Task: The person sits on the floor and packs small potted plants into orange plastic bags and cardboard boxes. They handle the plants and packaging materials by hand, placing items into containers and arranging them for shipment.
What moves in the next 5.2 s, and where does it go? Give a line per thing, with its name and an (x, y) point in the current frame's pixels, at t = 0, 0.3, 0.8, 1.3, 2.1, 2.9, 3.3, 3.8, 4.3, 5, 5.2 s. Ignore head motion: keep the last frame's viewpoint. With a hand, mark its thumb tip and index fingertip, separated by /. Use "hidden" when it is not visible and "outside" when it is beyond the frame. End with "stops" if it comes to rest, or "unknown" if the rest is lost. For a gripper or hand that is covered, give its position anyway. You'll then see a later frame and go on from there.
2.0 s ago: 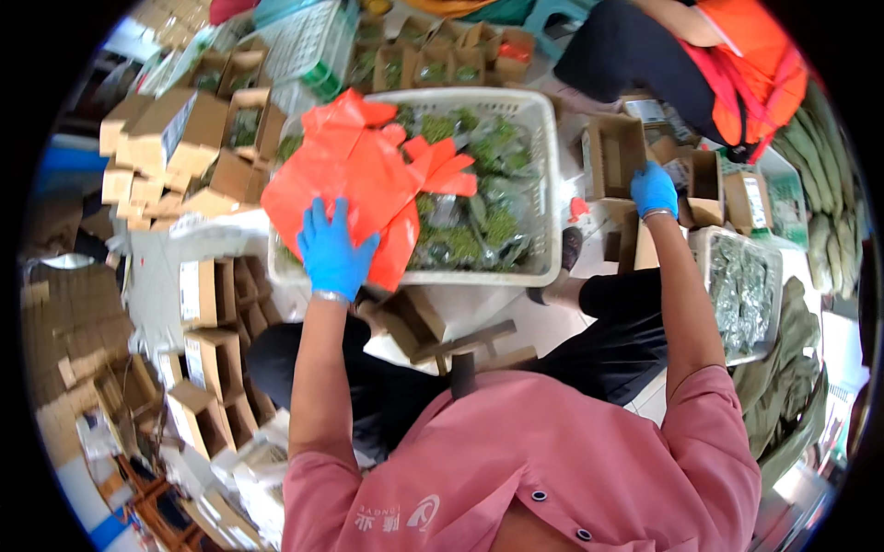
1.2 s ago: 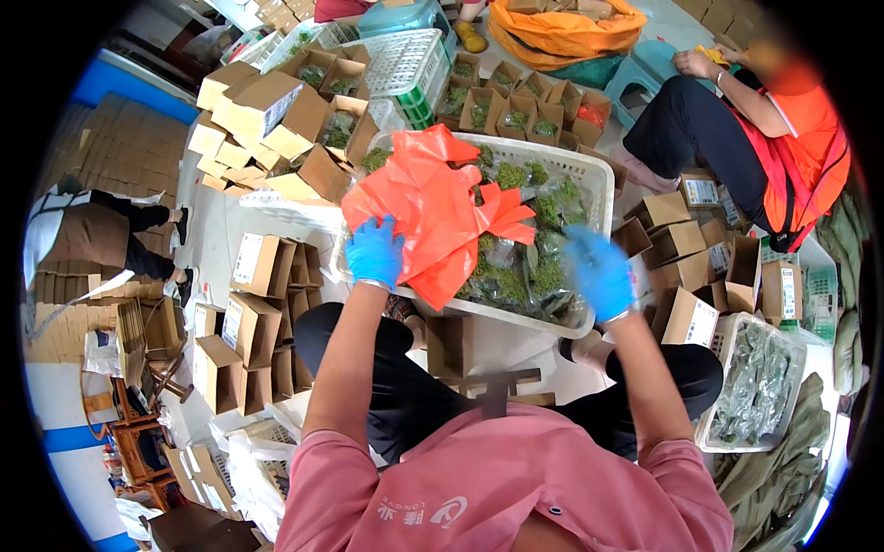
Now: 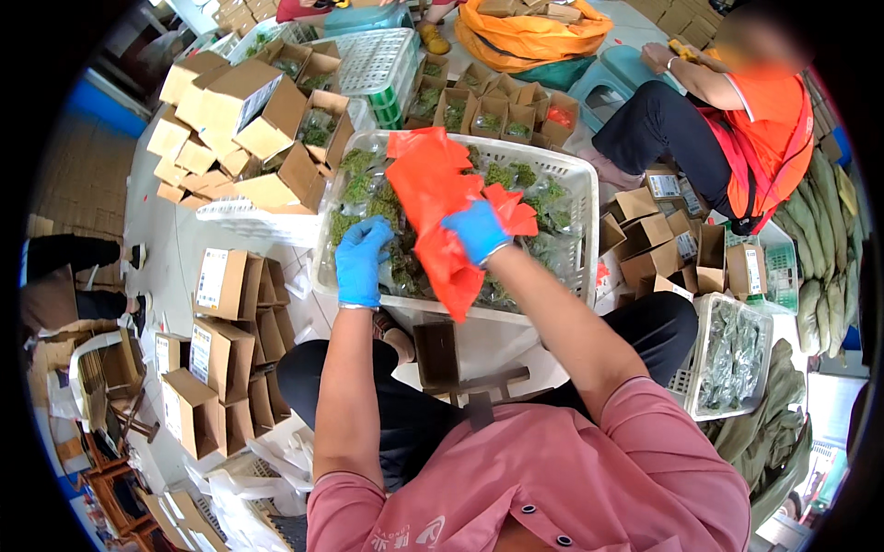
bunch of orange plastic bags: (445, 210) (484, 194) (450, 290) (440, 312) (361, 247) (369, 259) (365, 259) (378, 262) (403, 260) (379, 239) (428, 252)
single orange plastic bag: hidden hidden hidden hidden (564, 208) (445, 298) (433, 309) (450, 339) (481, 339) (499, 304) (481, 342)
left hand: (385, 226)/(387, 221) (377, 242)/(408, 243) (413, 288)/(433, 275) (396, 299)/(410, 285) (317, 251)/(311, 246) (373, 302)/(378, 286) (366, 297)/(375, 282) (383, 312)/(390, 297) (449, 340)/(445, 315) (396, 326)/(386, 304) (473, 358)/(450, 294)
right hand: (445, 217)/(442, 216) (509, 221)/(497, 198) (439, 337)/(424, 317) (404, 339)/(406, 323) (624, 195)/(621, 187) (507, 310)/(505, 287) (490, 320)/(473, 285) (487, 324)/(482, 320) (469, 368)/(481, 344) (567, 285)/(561, 279) (511, 315)/(508, 306)

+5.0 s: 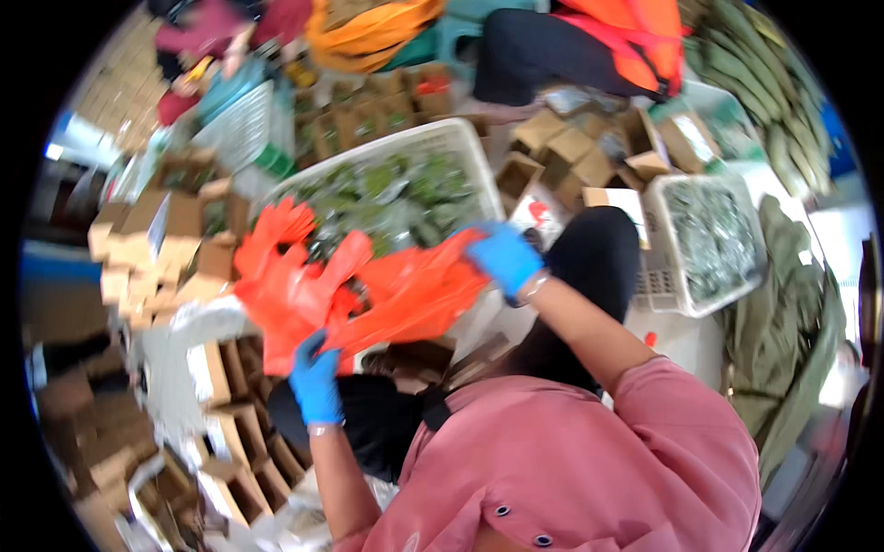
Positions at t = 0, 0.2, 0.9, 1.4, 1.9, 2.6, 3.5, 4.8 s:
bunch of orange plastic bags: (290, 287) (308, 285) (311, 281) (285, 293) (266, 290) stops
single orange plastic bag: (412, 294) (396, 338) (417, 337) (403, 342) (421, 333) (418, 336) (386, 314) (362, 296)
green plant in clear sleeve: hidden hidden hidden hidden hidden (370, 234) (406, 265) (371, 298)
left hand: (335, 352)/(322, 336) (395, 355)/(341, 310) (362, 335)/(353, 291) (361, 338)/(361, 339) (348, 321)/(350, 321) (350, 322)/(353, 320) (316, 290)/(322, 287) (280, 335)/(278, 321)
right hand: (465, 247)/(462, 243) (416, 301)/(416, 293) (450, 309)/(455, 300) (438, 326)/(411, 265) (396, 259)/(363, 226) (388, 224)/(356, 210) (428, 271)/(420, 254) (473, 328)/(447, 329)

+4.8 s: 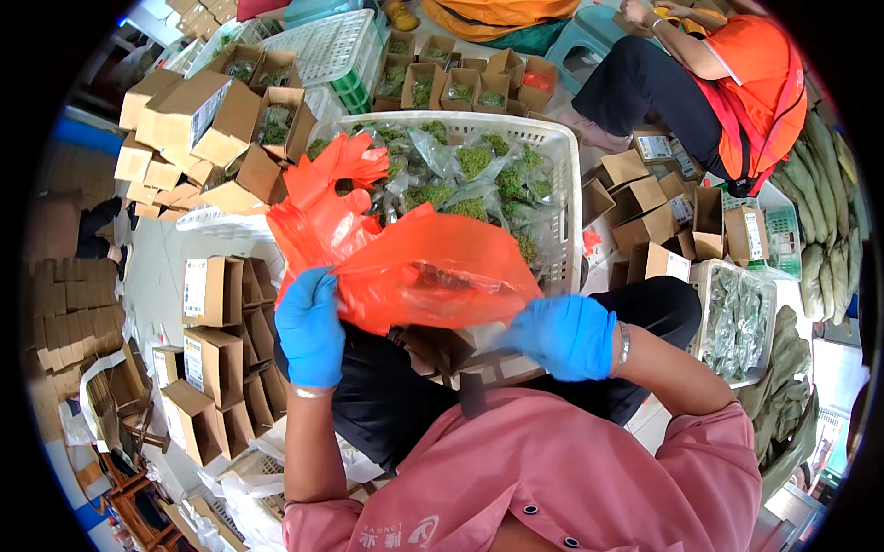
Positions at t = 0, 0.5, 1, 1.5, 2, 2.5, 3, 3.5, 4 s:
single orange plastic bag: (439, 273) (442, 272) (447, 270) (456, 272) (428, 267) (447, 270) (454, 274) (462, 266) (458, 290)
green plant in clear sleeve: (514, 179) (514, 179) (514, 179) (476, 158) (493, 220) (458, 251) (480, 288) (482, 273) hidden
left hand: (326, 282)/(328, 266) (340, 288)/(352, 280) (357, 281)/(362, 272) (363, 282)/(368, 277) (354, 241)/(364, 236) (393, 233)/(407, 229) (362, 223)/(374, 216) (336, 229)/(349, 235) (402, 238)/(411, 229)
right hand: (540, 348)/(512, 340) (463, 183)/(456, 141) (497, 166)/(498, 133) (490, 154)/(490, 140) (540, 222)/(504, 186) (450, 277)/(444, 207) (537, 253)/(498, 211) (567, 248)/(571, 233) (418, 238)/(408, 237)

